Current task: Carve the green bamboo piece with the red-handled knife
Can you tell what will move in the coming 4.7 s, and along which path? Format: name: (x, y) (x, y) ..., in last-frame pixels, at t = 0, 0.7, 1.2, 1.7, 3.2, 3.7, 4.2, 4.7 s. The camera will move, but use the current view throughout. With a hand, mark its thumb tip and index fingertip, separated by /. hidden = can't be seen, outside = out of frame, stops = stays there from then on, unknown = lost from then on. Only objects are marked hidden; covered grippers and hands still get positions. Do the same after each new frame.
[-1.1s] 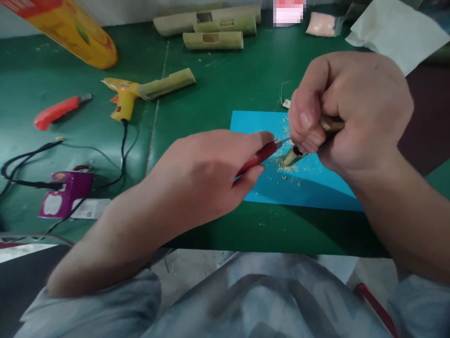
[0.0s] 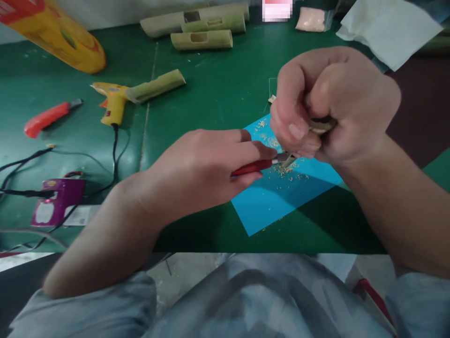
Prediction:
red-handled carving knife: (256, 166) (261, 173) (269, 177) (264, 173) (272, 183) (270, 179) (272, 181) (262, 165)
green bamboo piece with notch: (311, 137) (311, 138) (310, 138) (310, 138) (321, 131) (323, 128) (324, 127) (329, 118)
left hand: (260, 166)/(273, 162) (259, 176)/(270, 167) (264, 180)/(277, 168) (273, 179)/(284, 165) (269, 188)/(294, 164) (265, 183)/(296, 154) (269, 187)/(293, 166) (256, 177)/(277, 149)
right hand: (284, 110)/(307, 129) (284, 103)/(311, 131) (289, 93)/(308, 129) (291, 105)/(311, 127) (303, 74)/(326, 107) (316, 73)/(336, 100) (317, 71)/(335, 102) (372, 25)/(366, 74)

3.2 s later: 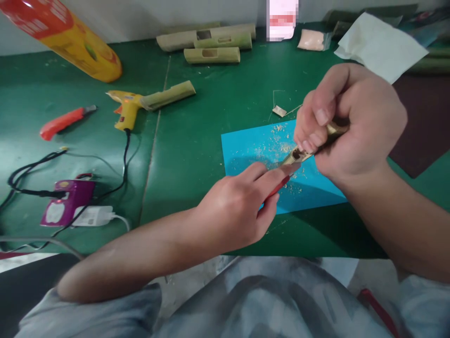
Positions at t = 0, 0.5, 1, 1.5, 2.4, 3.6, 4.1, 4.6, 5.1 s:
red-handled carving knife: (277, 187) (275, 183) (277, 185) (267, 169) hidden (246, 140) (260, 149) (267, 154) (280, 156)
green bamboo piece with notch: (323, 141) (325, 138) (325, 137) (330, 129) hidden (319, 134) (331, 127) (333, 128) (333, 137)
left hand: (274, 191)/(297, 170) (271, 187)/(299, 160) (273, 190)/(296, 171) (262, 181)/(282, 155) unknown
right hand: (308, 93)/(327, 121) (319, 93)/(336, 116) (320, 92)/(335, 117) (364, 57)/(361, 95) (340, 60)/(322, 62) (312, 105)/(290, 98) (331, 67)/(317, 82) (324, 7)/(292, 82) unknown

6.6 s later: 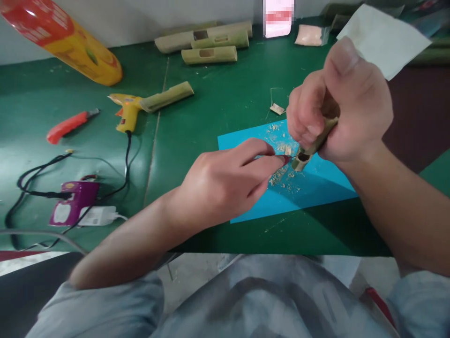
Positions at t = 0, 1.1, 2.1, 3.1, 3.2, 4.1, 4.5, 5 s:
red-handled carving knife: (271, 159) (258, 184) (258, 148) (258, 148) (259, 143) (259, 160) (268, 175) (268, 174)
left hand: (267, 171)/(285, 167) (284, 194)/(288, 172) (283, 144)/(272, 145) (280, 137)/(270, 145) (275, 128)/(266, 142) (269, 165)/(267, 160) (274, 184)/(287, 168) (277, 185)/(294, 170)
right hand: (310, 55)/(321, 141) (307, 59)/(327, 142) (273, 39)/(286, 119) unknown

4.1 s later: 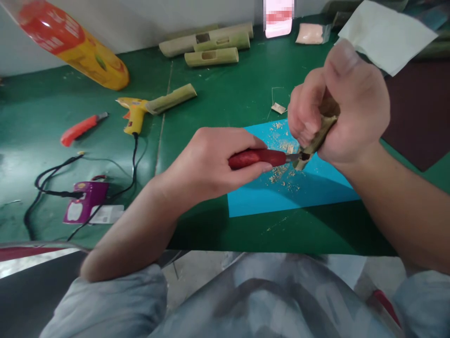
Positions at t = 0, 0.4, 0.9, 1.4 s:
red-handled carving knife: (260, 158) (269, 172) stops
left hand: (270, 163)/(268, 158) (275, 181)/(289, 165) (278, 182)/(295, 167) (272, 187)/(295, 168)
right hand: (310, 51)/(316, 140) (303, 59)/(323, 136) (307, 54)/(323, 135) (292, 74)/(325, 130)

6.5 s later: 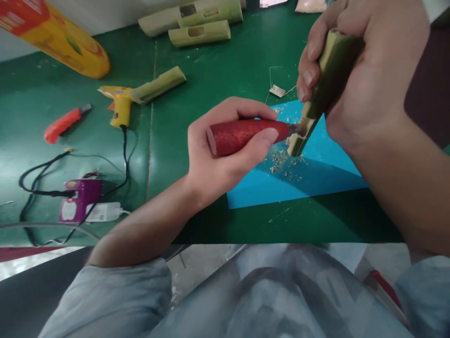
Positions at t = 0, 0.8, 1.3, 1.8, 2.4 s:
red-handled carving knife: (252, 134) (261, 132) (264, 150) (271, 152) (264, 155)
green bamboo piece with notch: (323, 89) (333, 92) (331, 92) (318, 103) (301, 116)
left hand: (279, 132)/(272, 118) (277, 136)/(280, 125) (257, 156)/(282, 139) (261, 178)/(283, 153) (255, 179)/(278, 151)

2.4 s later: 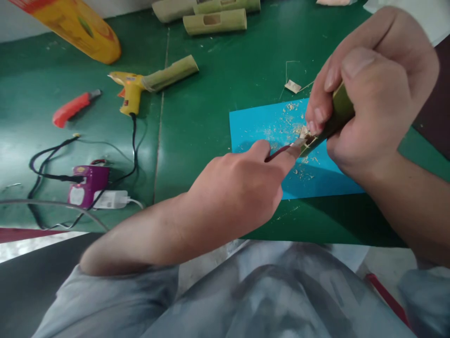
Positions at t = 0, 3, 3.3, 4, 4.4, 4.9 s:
red-handled carving knife: (278, 153) (279, 159) (280, 157) (283, 142) (283, 139) (267, 132)
green bamboo piece with notch: (333, 116) (347, 105) (352, 99) (356, 51) (366, 56) (375, 66)
blue paper sheet: (301, 150) (293, 156) (297, 154) stops
left hand: (268, 177)/(293, 150) (279, 159)/(297, 145) (281, 158)/(300, 146) (284, 153)/(299, 144) (286, 155)/(302, 141) (266, 139)/(279, 131)
right hand: (280, 66)/(302, 87) (301, 69)/(345, 91) (311, 69)/(335, 86) unknown

